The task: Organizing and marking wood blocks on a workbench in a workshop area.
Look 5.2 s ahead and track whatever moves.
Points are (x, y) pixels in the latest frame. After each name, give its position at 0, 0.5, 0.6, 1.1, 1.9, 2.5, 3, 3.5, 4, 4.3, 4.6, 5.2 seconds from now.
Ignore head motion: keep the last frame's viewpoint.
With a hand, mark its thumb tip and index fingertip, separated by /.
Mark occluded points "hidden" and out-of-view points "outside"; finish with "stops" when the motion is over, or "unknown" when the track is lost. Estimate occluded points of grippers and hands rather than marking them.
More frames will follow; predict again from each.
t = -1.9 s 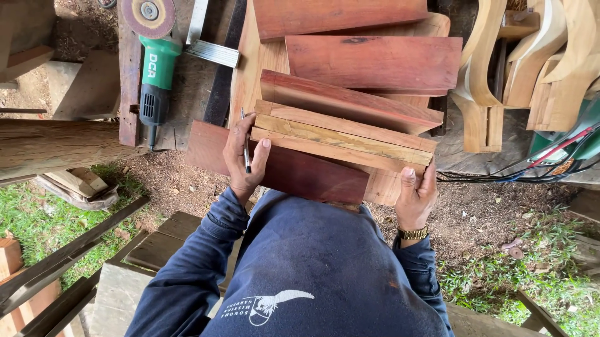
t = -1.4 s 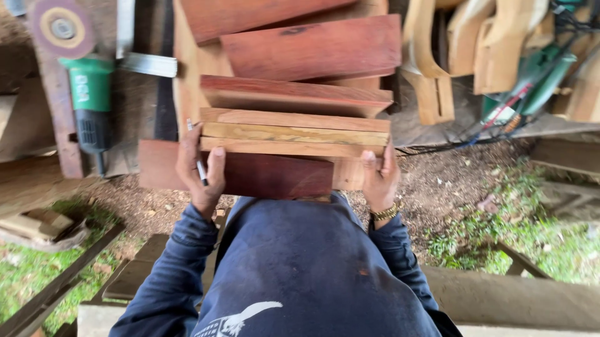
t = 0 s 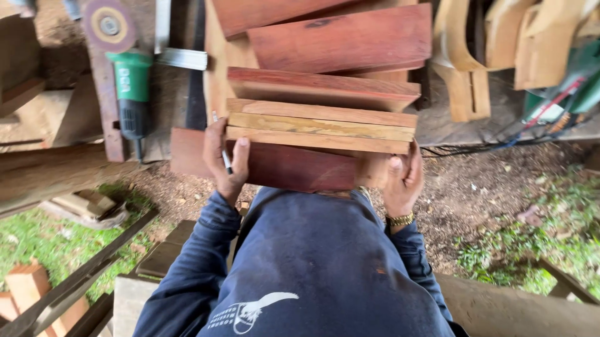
stack of pale wood boards: (321, 126) (317, 124) (319, 118) (315, 118) (315, 116) (319, 120) (326, 120) (324, 118) (321, 123) (321, 121) (309, 133) (313, 127)
left hand: (239, 137)/(225, 118) (240, 139)/(220, 120) (243, 144)/(220, 126) (255, 153)/(224, 134) (246, 147)/(228, 126) (251, 133)/(229, 112) (270, 140)/(242, 120) (270, 141)/(245, 119) (259, 144)/(234, 122) (260, 143)/(240, 120) (266, 139)/(239, 117) (270, 130)/(240, 107)
right hand: (394, 162)/(415, 137) (380, 162)/(393, 140) (385, 160)/(392, 144) (391, 157)/(402, 141) (393, 154)/(402, 143) (393, 149)/(414, 131) (393, 146)/(419, 124) (392, 145)/(427, 119) (397, 137)/(422, 111) (393, 137)/(418, 112) (418, 137)/(437, 112) (439, 116)/(434, 104)

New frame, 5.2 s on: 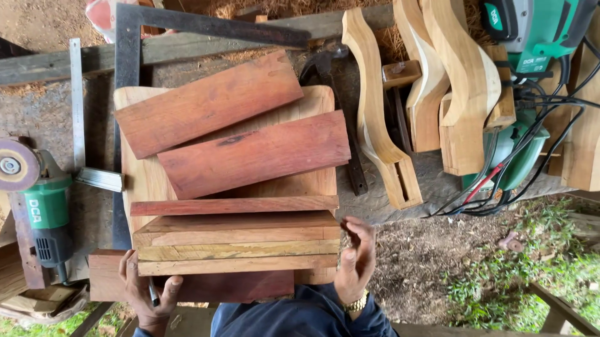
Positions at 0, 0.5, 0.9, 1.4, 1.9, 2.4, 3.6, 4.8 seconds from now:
left hand: (182, 274)/(151, 248) (178, 275)/(146, 246) (180, 272)/(137, 244) (184, 271)/(147, 238) (183, 280)/(146, 248) (182, 279)/(143, 249) (178, 277)/(144, 264) (175, 269)/(144, 265)
right hand: (350, 251)/(350, 225) (343, 234)/(343, 225) (348, 244)/(342, 231) (341, 248)/(344, 214) (357, 261)/(348, 218) (358, 275)/(347, 232) (326, 285)/(345, 256) (331, 267)/(348, 240)

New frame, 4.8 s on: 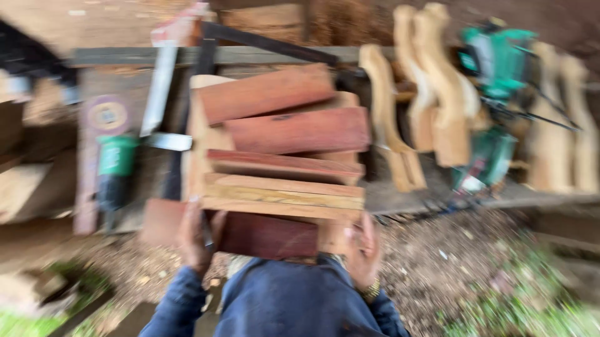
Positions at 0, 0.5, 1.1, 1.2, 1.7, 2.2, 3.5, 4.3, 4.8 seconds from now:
stack of pale wood boards: (283, 198) (300, 203) (276, 196) (279, 194) (279, 190) (274, 197) (276, 197) (275, 197) (290, 196)
left hand: (221, 213)/(202, 200) (230, 219)/(210, 206) (230, 215)/(205, 196) (231, 215)/(205, 196) (224, 211)/(200, 193) (182, 151)/(201, 147) (210, 128)/(221, 139) (203, 121)/(214, 134) (177, 137)/(188, 133)
right hand: (350, 233)/(366, 213) (361, 236)/(371, 219) (295, 210)/(314, 168) (282, 196)/(301, 155) (265, 215)/(281, 156) (271, 216)/(286, 158) (276, 214)/(290, 157) stops

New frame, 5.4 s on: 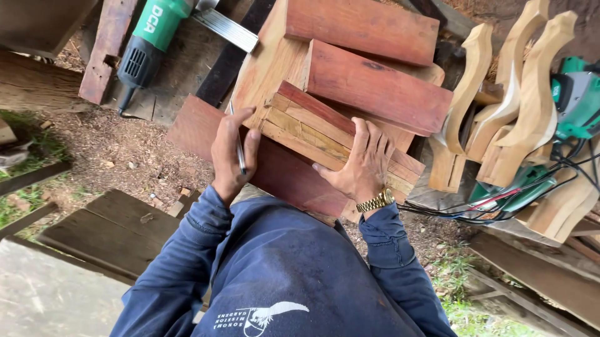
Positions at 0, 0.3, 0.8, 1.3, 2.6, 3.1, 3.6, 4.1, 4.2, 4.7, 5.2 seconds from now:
long dark red board: (264, 161) (259, 158) (265, 163) (293, 169) (321, 176) (329, 173) (338, 175) (340, 175) (342, 175) (340, 179) (323, 181)
reddish wood board: (342, 124) (344, 122) (343, 125) (349, 122) (354, 119) stops
left hand: (255, 131)/(250, 114) (247, 186)/(244, 154) (238, 179)/(254, 166) (282, 188)/(301, 173) (257, 153)/(243, 120) (256, 152)/(244, 123) (266, 152)/(251, 124) (265, 155)/(252, 128) (263, 154)/(252, 128) (250, 149)/(249, 145) (249, 160)/(244, 157)
right hand: (318, 167)/(358, 117) (317, 167)/(355, 117) (317, 169)/(356, 119) (323, 168)/(370, 116) (397, 220)/(407, 206) (405, 215)/(412, 202) (404, 218)/(413, 200) (409, 215)/(413, 198) (408, 214)/(412, 198) (411, 217)/(416, 199) (396, 220)/(399, 204)

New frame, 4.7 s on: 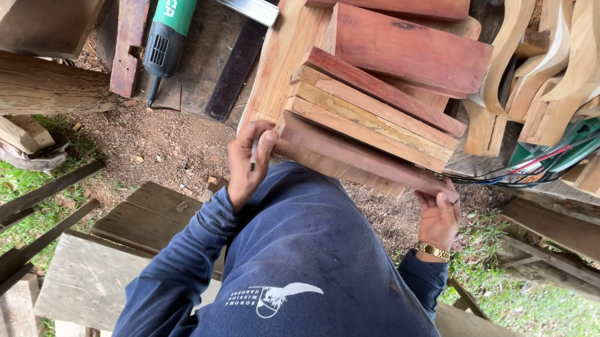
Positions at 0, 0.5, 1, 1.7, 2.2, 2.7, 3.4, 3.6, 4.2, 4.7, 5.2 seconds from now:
long dark red board: (366, 160) (348, 163) (345, 161) (359, 152) (360, 154) (360, 154) (380, 167) stops
left hand: (274, 133)/(272, 129) (273, 144)/(267, 142) (279, 144)/(272, 124) (289, 124)/(286, 109) (287, 126)/(282, 105) (280, 124)/(276, 103) (335, 123)/(320, 81) (379, 134)/(382, 82) (447, 122)/(440, 96) (420, 116)/(414, 86) (370, 76)/(358, 50)
right hand: (443, 195)/(447, 177) (426, 199)/(428, 183) (419, 204)/(444, 188) (428, 188)/(457, 186) (424, 191)/(456, 180) (421, 189)/(445, 175) (423, 200)/(487, 188) (420, 196)/(486, 178) (404, 172)/(446, 132) (460, 198)/(511, 162) (479, 196)/(508, 162)

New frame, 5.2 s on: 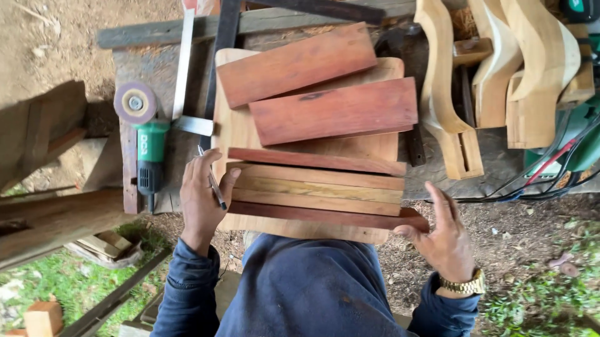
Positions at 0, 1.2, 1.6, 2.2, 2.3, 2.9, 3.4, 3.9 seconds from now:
long dark red board: (325, 216) (325, 216) (325, 216) (325, 216) (325, 216) (325, 216) (340, 219) (346, 219)
pair of wide red boards: (334, 111) (334, 114) (334, 118) (303, 67) (299, 67) (306, 70) stops
left hand: (236, 169)/(217, 155) (213, 197)/(199, 190) (216, 197)/(201, 192) (219, 206)/(204, 201) (219, 206)/(204, 201) (220, 192)/(213, 186) (256, 227)/(244, 204) (234, 203)/(233, 190)
right hand: (401, 233)/(433, 183) (351, 142)/(330, 93) (354, 141)/(334, 95) (332, 98)/(305, 45) (325, 97)/(299, 47) (452, 142)/(473, 108) (437, 251)/(452, 232) (445, 252)/(448, 224)

